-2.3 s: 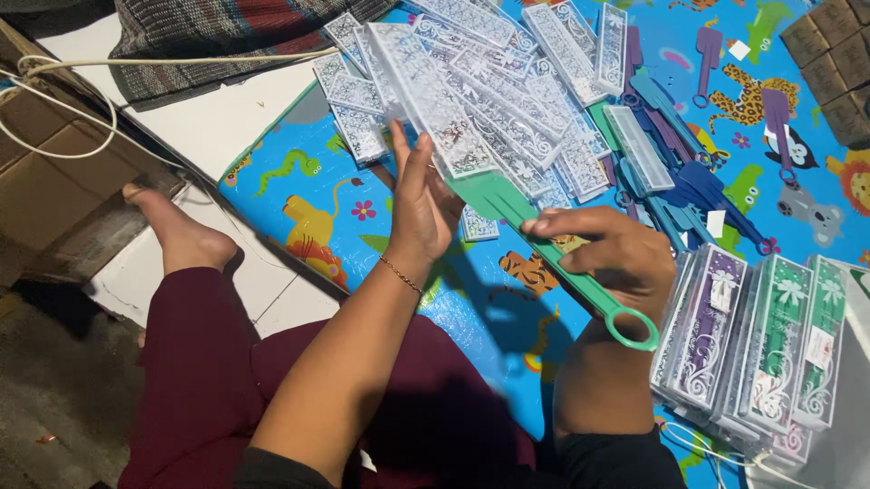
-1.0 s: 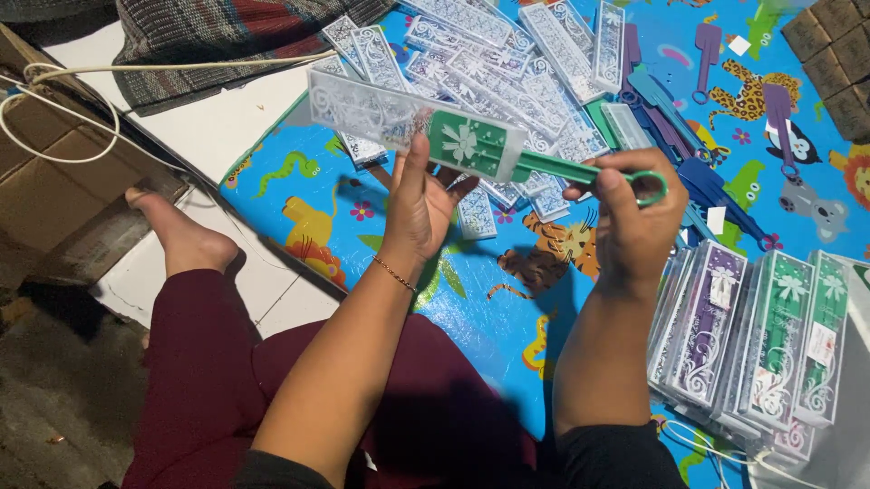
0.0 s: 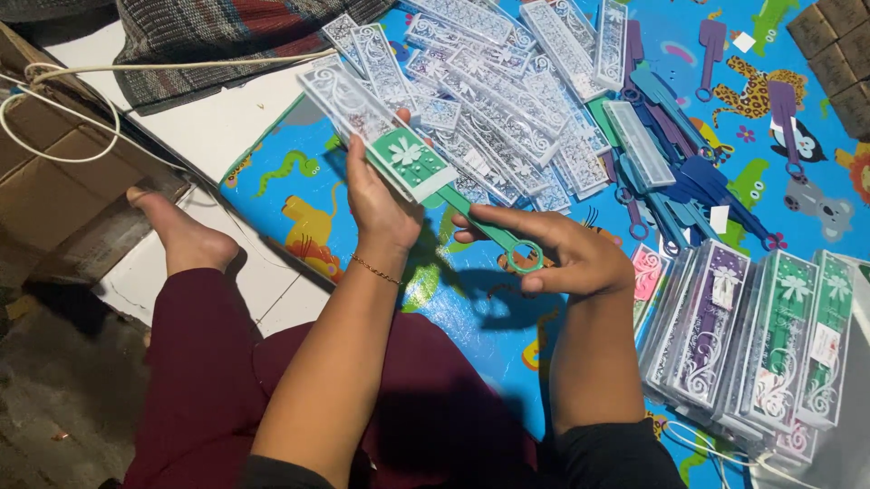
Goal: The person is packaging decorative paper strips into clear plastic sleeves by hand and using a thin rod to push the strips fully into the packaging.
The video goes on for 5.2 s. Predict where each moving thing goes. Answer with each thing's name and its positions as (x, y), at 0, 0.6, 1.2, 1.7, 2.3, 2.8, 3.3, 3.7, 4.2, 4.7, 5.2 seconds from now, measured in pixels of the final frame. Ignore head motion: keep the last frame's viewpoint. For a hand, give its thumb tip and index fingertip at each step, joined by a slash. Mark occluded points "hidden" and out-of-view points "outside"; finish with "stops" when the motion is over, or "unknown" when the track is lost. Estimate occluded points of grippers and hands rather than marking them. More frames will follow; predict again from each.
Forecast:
clear patterned plastic sleeve: (377, 130) (415, 123) (424, 120) (440, 127) (443, 130) (449, 133) (447, 133) (445, 130) (447, 131) (447, 131) (452, 120)
green comb with ring handle: (455, 200) (431, 137) (433, 130) (440, 127) (443, 130) (446, 130) (443, 129) (441, 126) (443, 127) (443, 127) (449, 115)
left hand: (350, 135)/(376, 112) (411, 140)/(423, 116) (436, 144)/(431, 122) (453, 150)/(445, 127) (459, 155)/(445, 127) (455, 151)/(448, 123) (470, 167)/(448, 135) (468, 166)/(444, 138) (477, 167)/(449, 133) (472, 169)/(447, 140) (456, 151)/(449, 116)
right hand: (519, 290)/(473, 211) (492, 222)/(513, 197) (505, 209)/(514, 188) (512, 205)/(515, 185) (504, 188)/(504, 174) (527, 197)/(499, 182) (519, 191)/(508, 175) (507, 195)/(503, 171) (493, 193)/(506, 176) (497, 202)/(502, 172) (599, 160)/(598, 142)

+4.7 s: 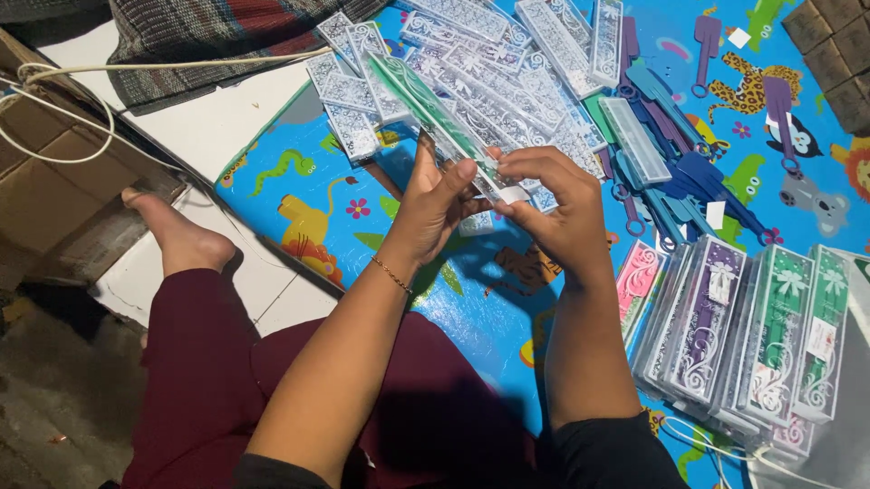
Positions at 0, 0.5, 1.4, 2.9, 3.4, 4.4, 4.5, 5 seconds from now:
clear patterned plastic sleeve: (440, 128) (445, 117) (451, 108) (463, 107) stops
green comb with ring handle: (436, 124) (443, 112) (451, 103) (464, 98) stops
clear plastic sleeve with plain face: (635, 140) (635, 140) (633, 118) (662, 141) (654, 139) (641, 126) stops
left hand: (467, 166)/(442, 138) (450, 148)/(443, 113) (447, 140)/(456, 106) (439, 155)/(460, 108) (438, 147)/(462, 111) (463, 150)/(468, 117) stops
right hand: (492, 197)/(496, 168) (593, 155)/(592, 137) (630, 141)/(647, 109) (606, 147)/(607, 130) (634, 154)/(638, 130) (684, 127)/(700, 108) (712, 142)/(732, 135) (726, 197)/(745, 193)

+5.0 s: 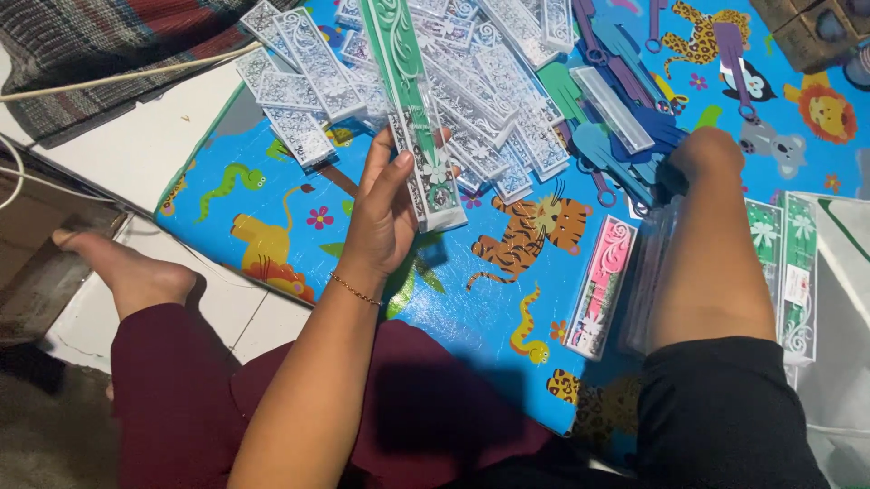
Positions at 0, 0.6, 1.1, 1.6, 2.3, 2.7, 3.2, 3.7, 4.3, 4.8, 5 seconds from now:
clear patterned plastic sleeve: (412, 109) (407, 110) (366, 119) (331, 126) (317, 131) (316, 130) (325, 128) (323, 136) (330, 140) (319, 139) (323, 138)
green comb with ring handle: (412, 99) (406, 101) (363, 114) (328, 120) (311, 125) (311, 125) (319, 123) (316, 131) (321, 134) (310, 133) (314, 132)
small white paper label: hidden hidden (528, 77) (437, 187) (388, 183) (389, 178) (385, 192) (398, 181) (414, 187) (407, 179) (407, 177)
left hand: (409, 161)/(410, 118) (404, 164)/(406, 121) (344, 144)/(364, 128) (320, 136)/(326, 123) (309, 131)/(301, 117) (316, 135)/(302, 123) (319, 131)/(306, 114) (331, 140)/(317, 122) (352, 152)/(331, 148) (356, 154)/(333, 139) (360, 153)/(335, 146)
right hand: (682, 161)/(699, 156) (698, 139)/(711, 132) (555, 101)/(540, 48) (459, 204)/(429, 158) (414, 170)/(389, 158) (412, 161)/(391, 160) (394, 187)/(392, 183) (409, 172)/(409, 174) (435, 188)/(430, 185) (437, 180)/(428, 174) (433, 183)/(427, 166)

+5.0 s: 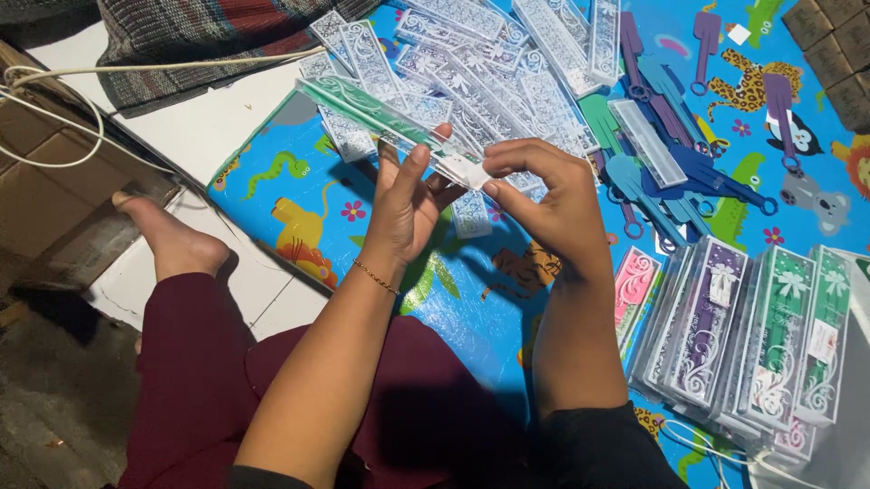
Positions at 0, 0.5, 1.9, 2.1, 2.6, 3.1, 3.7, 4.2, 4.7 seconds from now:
clear patterned plastic sleeve: (393, 130) (402, 128) (416, 133) (414, 146) (407, 164) (414, 165) (398, 168) (423, 170) (469, 204)
green comb with ring handle: (386, 124) (395, 120) (410, 128) (407, 140) (400, 159) (407, 160) (391, 163) (416, 166) (463, 204)
small white paper label: (468, 171) (465, 172) (472, 166) (465, 169) (455, 184) (444, 176) (434, 177) (453, 182) (492, 204)
left hand: (423, 148)/(400, 140) (425, 152)/(424, 124) (425, 142)/(421, 130) (385, 134)/(398, 130) (343, 150)/(309, 138) (345, 147)/(313, 130) (319, 149)/(296, 131) (350, 147)/(292, 131) (498, 200)/(491, 135)
right hand: (487, 182)/(484, 166) (494, 175)/(485, 160) (496, 168)/(481, 165) (496, 180)/(479, 178) (485, 201)/(475, 201) (465, 193)/(461, 179) (475, 203)/(458, 172) (496, 220)/(478, 171) (545, 204)/(541, 180)

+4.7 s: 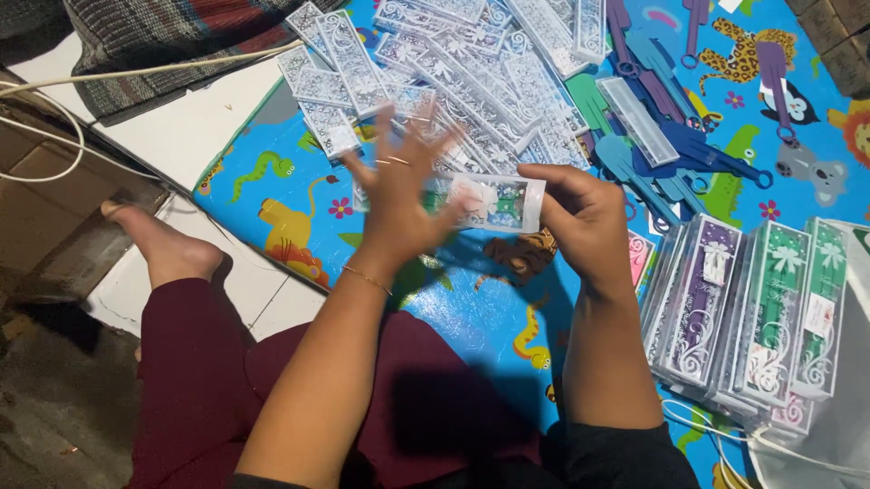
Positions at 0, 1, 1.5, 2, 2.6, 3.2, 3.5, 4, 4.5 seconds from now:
clear patterned plastic sleeve: (449, 200) (465, 206) (491, 212) (502, 221) (482, 251) (477, 270) (481, 270) (447, 204) (437, 142)
green comb with ring handle: (442, 200) (462, 206) (490, 213) (500, 224) (482, 253) (477, 271) (480, 273) (440, 204) (429, 140)
small white paper label: (472, 198) hidden hidden hidden hidden hidden hidden hidden (470, 139)
left hand: (477, 195)/(467, 128) (490, 241)/(508, 177) (503, 251)/(522, 171) (533, 259)/(525, 165) (515, 234)/(519, 157) (503, 213)/(528, 161) (509, 206)/(542, 169) (542, 234)/(546, 143) (363, 181)/(294, 167)
right hand: (525, 196)/(520, 172) (531, 221)/(514, 191) (540, 211)/(530, 181) (545, 189)/(539, 179) (520, 205)/(524, 171) (518, 199)/(519, 178) (528, 205)/(531, 191) (536, 213)/(546, 163) (538, 186)/(548, 149)

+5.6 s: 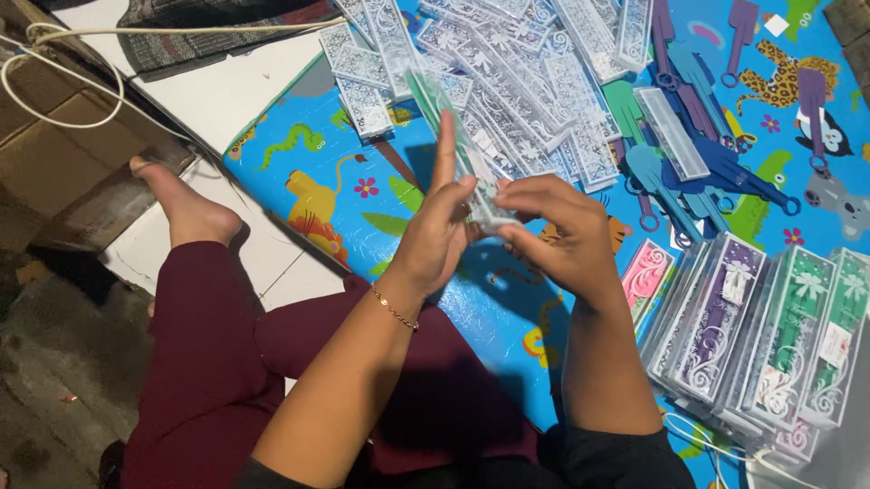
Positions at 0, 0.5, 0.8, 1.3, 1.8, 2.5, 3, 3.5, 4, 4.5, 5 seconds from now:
clear patterned plastic sleeve: (459, 152) (466, 164) (467, 165) (475, 166) (473, 166) (490, 160) (507, 170) (563, 175) (560, 184) stops
green comb with ring handle: (455, 145) (461, 159) (461, 160) (471, 162) (469, 160) (487, 150) (506, 167) (557, 173) (555, 182) stops
left hand: (474, 179)/(440, 113) (500, 226)/(470, 130) (512, 225)/(475, 129) (520, 228)/(481, 128) (525, 228)/(495, 141) (505, 210)/(490, 143) (509, 204)/(503, 159) (258, 204)/(234, 178) (255, 210)/(210, 194) (275, 230)/(245, 212) (261, 222)/(227, 195)
right hand: (497, 230)/(496, 200) (514, 228)/(509, 203) (517, 227)/(512, 203) (533, 221)/(518, 197) (535, 220)/(515, 199) (509, 214)/(495, 180) (507, 223)/(514, 188) (616, 220)/(642, 183) (606, 208)/(640, 180) (605, 210)/(629, 186) (604, 204)/(631, 173)

